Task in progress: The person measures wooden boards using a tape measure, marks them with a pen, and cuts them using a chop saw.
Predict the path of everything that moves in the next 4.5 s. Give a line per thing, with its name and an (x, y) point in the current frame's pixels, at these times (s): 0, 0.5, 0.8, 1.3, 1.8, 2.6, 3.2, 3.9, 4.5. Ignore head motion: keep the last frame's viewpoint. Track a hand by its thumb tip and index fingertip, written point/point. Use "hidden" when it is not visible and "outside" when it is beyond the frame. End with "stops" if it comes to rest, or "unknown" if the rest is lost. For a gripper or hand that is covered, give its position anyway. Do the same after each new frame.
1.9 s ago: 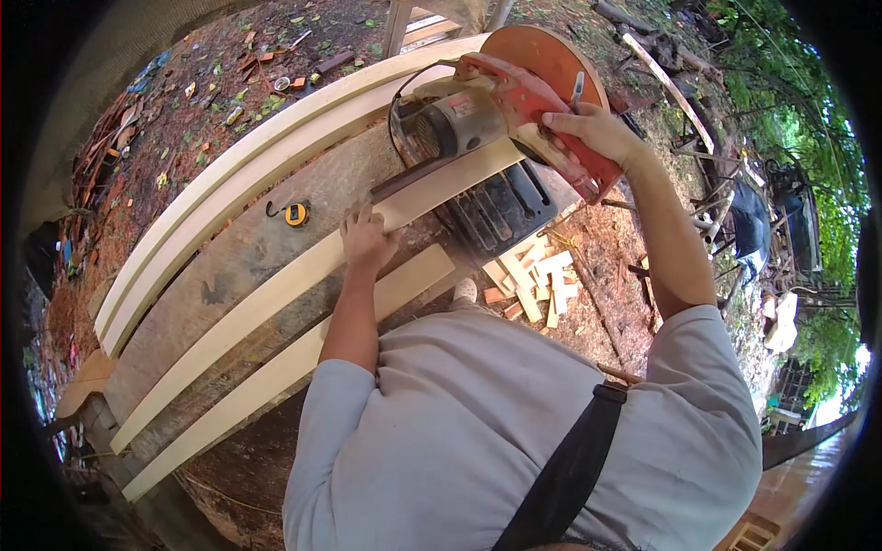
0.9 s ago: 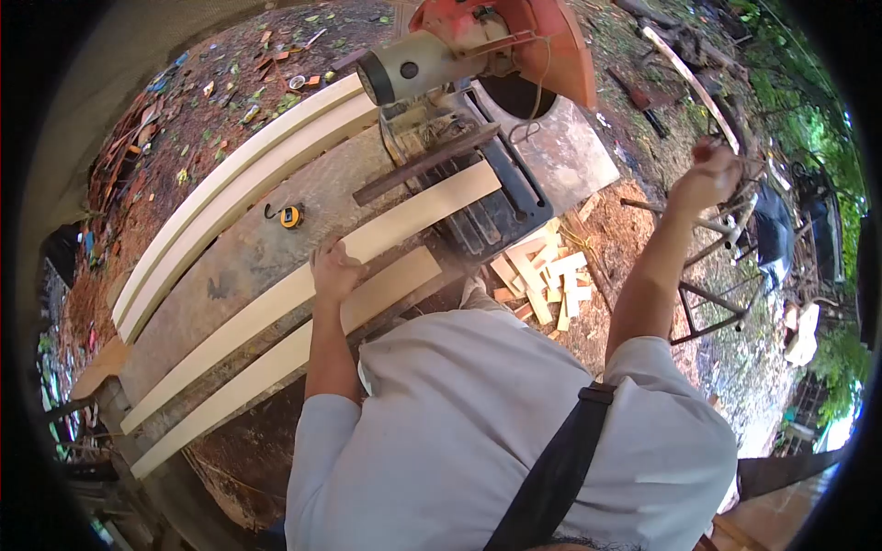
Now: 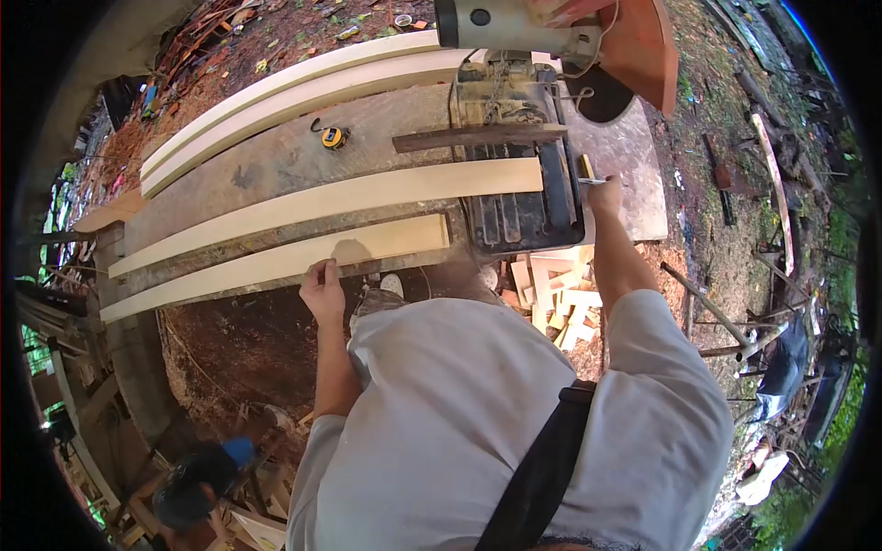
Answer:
long pale wooden board: (310, 205) (310, 205) (297, 206) (291, 262) (297, 304) (120, 211) (349, 266) (363, 227) (333, 211)
yellow tape measure: (332, 138) (332, 138) (332, 138) (332, 138) (332, 138) (332, 138) (332, 138) (332, 138) (349, 153)
pen: (591, 180) (602, 203) hidden hidden hidden hidden hidden hidden (395, 232)
thin wood offcut: (586, 168) (604, 193) hidden hidden hidden hidden hidden hidden hidden
left hand: (328, 261)/(328, 262) (305, 228)/(305, 225) (297, 207)/(304, 206) (293, 260)/(305, 252) (195, 298)/(211, 279) (102, 297)/(117, 285) (263, 310)/(243, 307) (251, 211)/(255, 205) (351, 160)/(343, 159)
right hand: (594, 181)/(606, 177) (595, 202)/(608, 205) (573, 305)/(581, 308) (353, 280)/(359, 250) (462, 355)/(476, 343) (676, 397)/(658, 389) (650, 340)/(629, 300) (457, 207)/(447, 215) (371, 223)/(382, 224)

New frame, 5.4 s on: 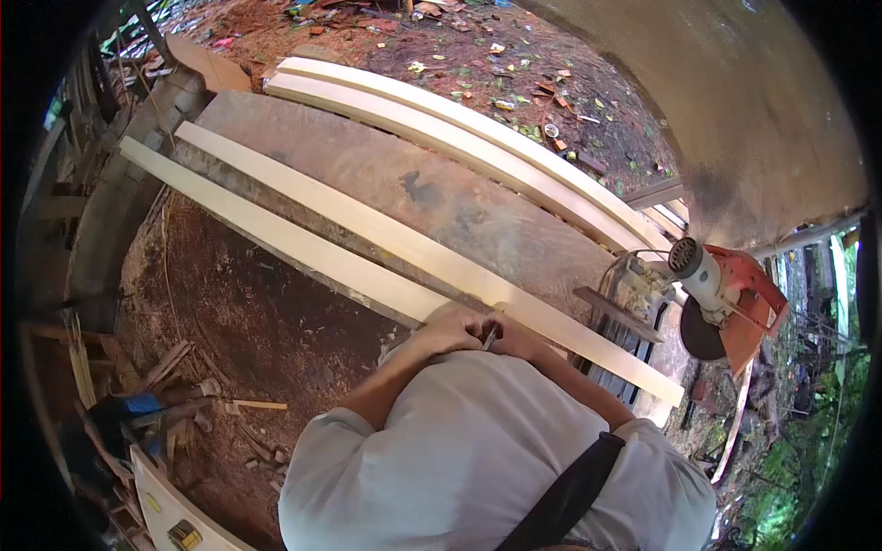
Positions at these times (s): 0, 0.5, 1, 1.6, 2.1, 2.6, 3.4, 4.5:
long pale wooden board: (427, 256) (427, 256) (427, 256) (427, 256) (427, 256) (427, 256) (470, 282) (517, 326)
yellow tape measure: (485, 332) (505, 341) (540, 377) (448, 296) (421, 258) (472, 302) (634, 424) (658, 407)
pen: (489, 339) (507, 342) (476, 318) (434, 285) (402, 235) (453, 286) (628, 424) (655, 396)
left hand: (476, 343)/(474, 340) (364, 233)/(367, 231) (287, 198)/(288, 199) (266, 232)/(271, 237) (347, 388)/(351, 393) (249, 286)/(254, 294) (588, 336)/(569, 323) (583, 405)/(579, 402)
right hand: (483, 348)/(483, 332) (496, 342)/(498, 348) (546, 381)/(547, 384) (429, 283)/(436, 291) (399, 247)/(404, 249) (457, 305)/(461, 298) (626, 431)/(628, 423) (653, 400)/(654, 400)

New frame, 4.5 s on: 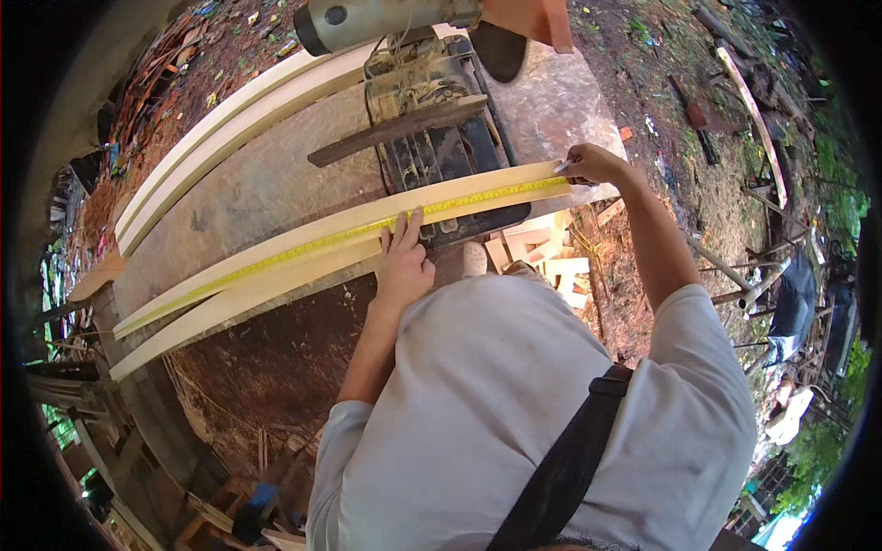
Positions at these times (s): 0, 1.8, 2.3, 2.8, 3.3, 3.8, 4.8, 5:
long pale wooden board: (338, 230) (320, 238) stops
yellow tape measure: (580, 176) (572, 176) (572, 176) (573, 176) (575, 177) (581, 170) (501, 250) (456, 261)
pen: (564, 165) (462, 170) (461, 168) (461, 167) (489, 211) (571, 166) (493, 248) (444, 262)
left hand: (424, 262)/(417, 262) (437, 243)/(423, 255) (437, 243)/(424, 254) (436, 243)/(423, 255) (436, 243)/(424, 255) (397, 231)/(397, 227) (201, 298)/(206, 313) (202, 279)/(209, 286)
right hand: (561, 174)/(571, 171) (435, 194)/(437, 195) (435, 192)/(437, 193) (435, 191)/(436, 192) (473, 190)/(467, 181) (556, 176)/(570, 167) (484, 255)/(484, 257) (436, 267)/(438, 265)

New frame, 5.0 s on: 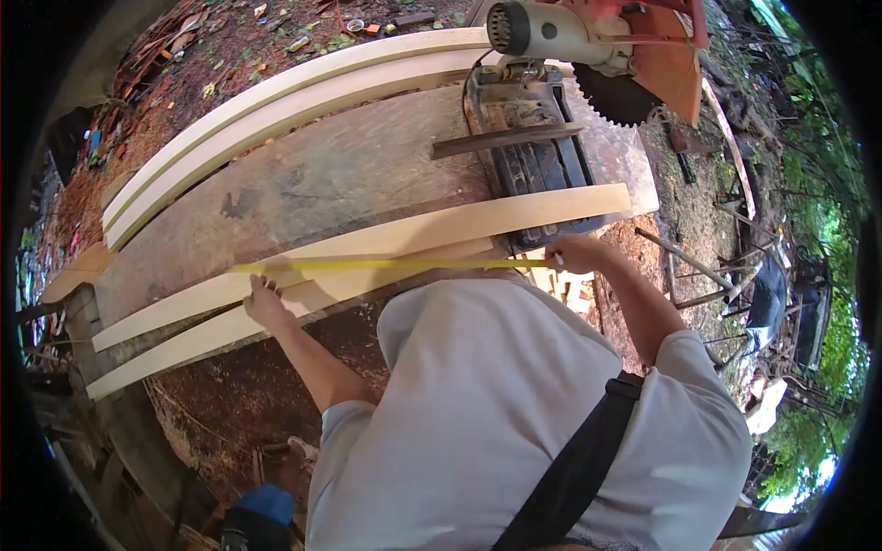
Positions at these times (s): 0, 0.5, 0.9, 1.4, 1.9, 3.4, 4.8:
red chop saw: (623, 44) (623, 44) (623, 44) (623, 44) (623, 44) (623, 44) (615, 104)
long pale wooden board: (358, 247) (358, 247) (358, 247) (375, 263) (367, 243) hidden (345, 217)
yellow tape measure: (561, 259) (457, 242) (432, 209) (354, 129) stops
pen: (558, 259) (459, 242) (451, 215) hidden hidden hidden (679, 88)
left hand: (255, 273)/(256, 284) (364, 205)/(365, 207) (424, 188)/(441, 193) (359, 131)/(342, 125) (335, 217)/(311, 236) unknown
right hand: (553, 263)/(550, 262) (448, 241)/(451, 243) (435, 202)/(435, 195) (610, 203)/(610, 212) (613, 170)/(611, 175) unknown

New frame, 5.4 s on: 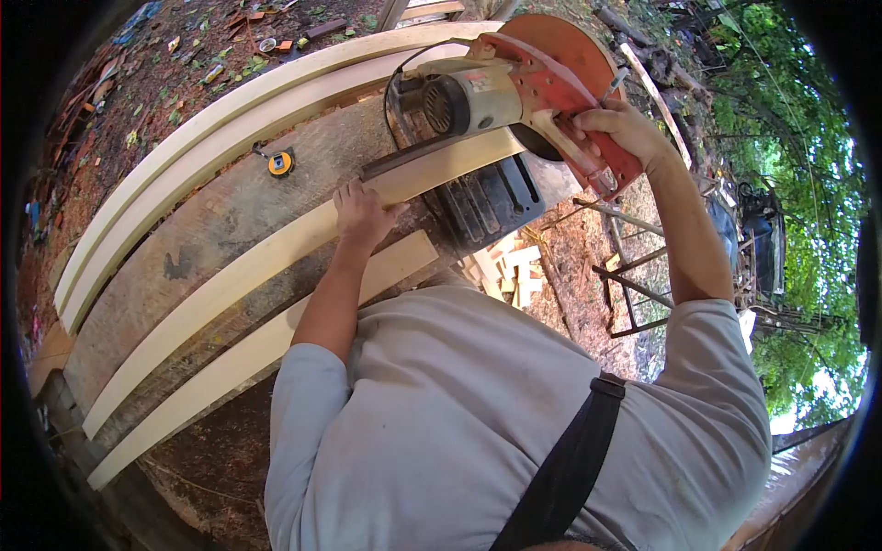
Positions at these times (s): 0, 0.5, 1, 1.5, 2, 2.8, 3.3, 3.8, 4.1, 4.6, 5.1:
red chop saw: (546, 96) (544, 94) (540, 100) (540, 101) (541, 100) (538, 100) (537, 112) (540, 58) stops
long pale wooden board: (287, 248) (286, 248) (290, 245) (288, 241) (282, 248) (281, 245) (281, 236) (254, 246) (250, 248) (238, 249) (238, 249)
pen: (615, 84) (616, 80) (614, 90) (614, 88) (614, 89) (616, 90) (611, 129) (577, 131) (565, 132) (551, 134) (524, 198)
short wood block offcut: hidden hidden hidden hidden hidden hidden hidden (570, 143) (570, 143) (568, 140) (616, 230)
left hand: (401, 206)/(369, 192) (402, 205)/(368, 190) (401, 205)/(368, 190) (402, 205)/(370, 193) (403, 207)/(370, 193) (402, 205)/(371, 192) (402, 205)/(375, 194) (392, 215)/(364, 206) (396, 235)/(379, 235) (421, 301)/(415, 308) (403, 371)/(398, 378)
right hand: (579, 120)/(581, 131) (578, 117)/(582, 129) (578, 122)/(581, 133) (578, 123)/(578, 131) (577, 123)/(573, 127) (578, 126)/(580, 137) (573, 154)/(567, 156) (723, 112)/(707, 93) (705, 139)/(700, 135) (536, 139)/(528, 145) (599, 228)/(599, 229)

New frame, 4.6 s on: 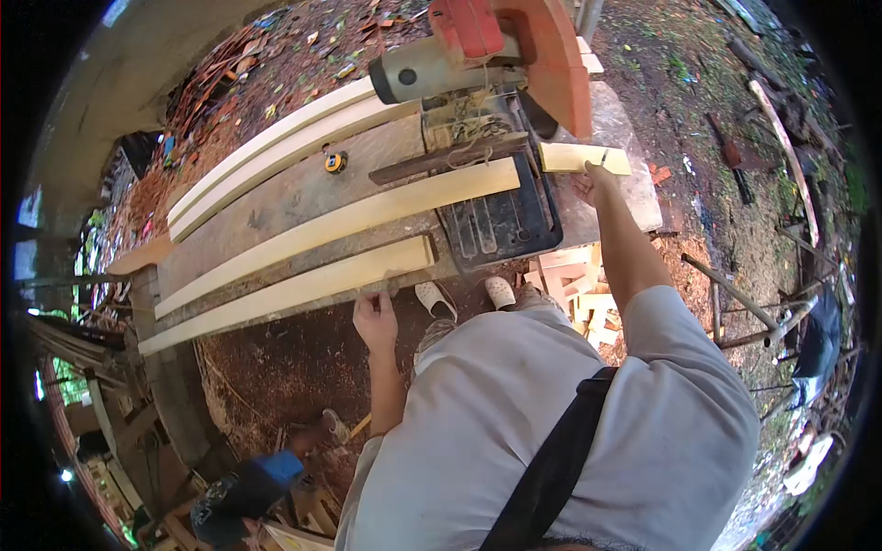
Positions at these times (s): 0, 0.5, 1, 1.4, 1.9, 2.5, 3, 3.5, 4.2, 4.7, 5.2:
long pale wooden board: (324, 229) (324, 229) (324, 229) (324, 229) (324, 229) (324, 229) (295, 258) (293, 269) (272, 247) (275, 218) (285, 206)
pen: (604, 158) (530, 223) (420, 317) (335, 388) (269, 449) (213, 381) (241, 317) (280, 250) (188, 243) (236, 187) (257, 177)
short wood block offcut: (584, 160) (657, 287) hidden hidden hidden hidden hidden hidden hidden hidden hidden
left hand: (385, 293)/(380, 298) (406, 362)/(401, 367) (374, 325)/(376, 334) (315, 331)/(318, 326) (273, 394)/(273, 387) (221, 373)/(221, 367) (201, 295)/(207, 291) (196, 289)/(200, 287) (144, 319)/(147, 320) (165, 281)/(164, 281) (166, 263)/(168, 262)
right hand: (584, 163)/(578, 170) (661, 285)/(659, 286) (571, 318)/(579, 321) (318, 384)/(318, 375) (261, 449)/(256, 444) (207, 387)/(207, 383) (252, 254)/(255, 261) (279, 247)/(277, 256) (184, 245)/(186, 254) (230, 194)/(230, 203) (248, 181)/(250, 187)

